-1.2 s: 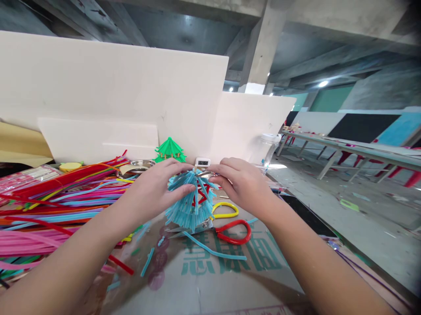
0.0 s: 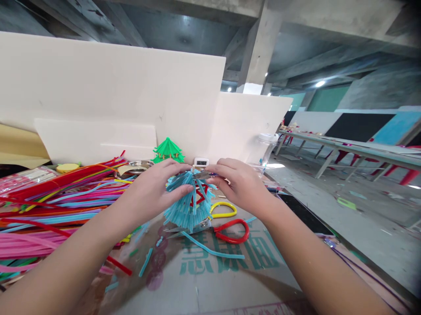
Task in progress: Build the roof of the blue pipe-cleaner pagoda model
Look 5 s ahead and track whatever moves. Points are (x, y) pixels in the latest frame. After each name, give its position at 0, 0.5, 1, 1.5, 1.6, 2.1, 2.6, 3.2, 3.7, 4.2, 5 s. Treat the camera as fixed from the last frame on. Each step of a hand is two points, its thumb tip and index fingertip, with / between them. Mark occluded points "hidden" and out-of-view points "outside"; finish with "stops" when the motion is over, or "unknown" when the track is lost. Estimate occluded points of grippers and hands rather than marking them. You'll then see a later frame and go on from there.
blue pipe-cleaner pagoda model: (188, 201) (188, 202) (188, 201) (188, 202) (188, 202) (188, 201) (188, 201) (188, 201) (188, 202) (186, 197) (178, 192)
small metal snips: (205, 174) (205, 175) (205, 173) (205, 174) (204, 174) (204, 176) (206, 175) (204, 175) (204, 175) (207, 174) (219, 160)
left hand: (193, 186)/(192, 170) (194, 186)/(193, 170) (194, 186)/(193, 170) (193, 186)/(193, 170) (193, 186)/(193, 170) (193, 186)/(192, 170) (192, 185)/(191, 170) (194, 188)/(192, 171) (194, 187)/(193, 171) (189, 182)/(188, 163) (174, 162)/(162, 174)
right hand: (209, 178)/(205, 173) (209, 177)/(205, 174) (211, 177)/(206, 173) (210, 177)/(206, 174) (210, 178)/(206, 174) (209, 179)/(206, 174) (209, 177)/(207, 174) (208, 179)/(205, 173) (209, 178)/(205, 173) (209, 178)/(206, 171) (221, 168)/(218, 161)

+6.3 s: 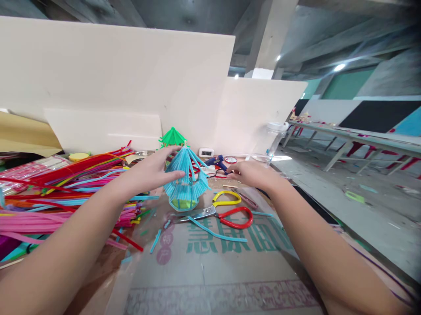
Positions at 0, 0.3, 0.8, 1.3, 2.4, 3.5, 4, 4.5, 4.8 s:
small metal snips: (231, 172) (231, 178) (239, 187) (225, 164) (198, 173) (198, 176) (202, 174) (197, 176) (197, 175)
left hand: (186, 173)/(183, 150) (186, 168)/(184, 152) (186, 168)/(184, 153) (186, 167)/(184, 154) (188, 169)/(188, 155) stops
right hand: (229, 175)/(228, 175) (237, 185)/(237, 186) (247, 198)/(240, 193) (233, 169)/(231, 174) (203, 176)/(199, 171) stops

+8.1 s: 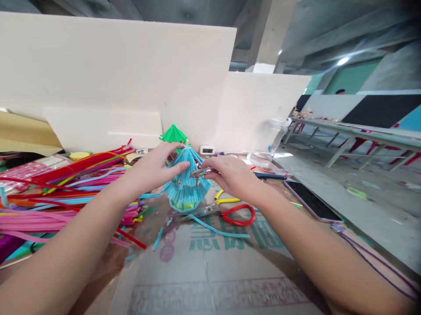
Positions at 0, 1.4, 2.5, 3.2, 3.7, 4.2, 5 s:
blue pipe-cleaner pagoda model: (186, 180) (180, 151) (183, 148) (184, 150) stops
small metal snips: (200, 173) (195, 159) stops
left hand: (189, 164)/(186, 150) (156, 118)/(165, 124) (150, 117)/(163, 122) (153, 118)/(165, 123) stops
right hand: (204, 174)/(202, 169) (205, 169)/(199, 160) stops

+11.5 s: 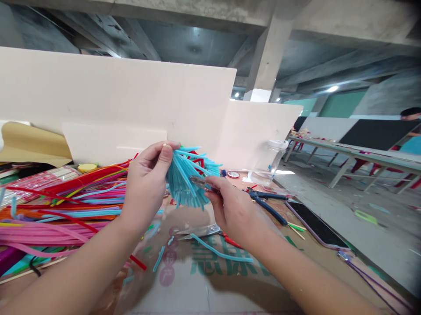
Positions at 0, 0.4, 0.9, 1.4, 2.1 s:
blue pipe-cleaner pagoda model: (191, 177) (190, 176) (188, 176) (177, 190) (182, 193)
small metal snips: (199, 182) (200, 182) (200, 183) (220, 168) (249, 193)
left hand: (172, 144)/(179, 147) (171, 145)/(178, 147) (168, 143)/(176, 145) (178, 154)/(181, 159) (190, 177)/(182, 160)
right hand: (211, 192)/(205, 182) (211, 192)/(205, 183) (212, 193)/(206, 182) (227, 173)/(220, 174) (253, 202)/(253, 202)

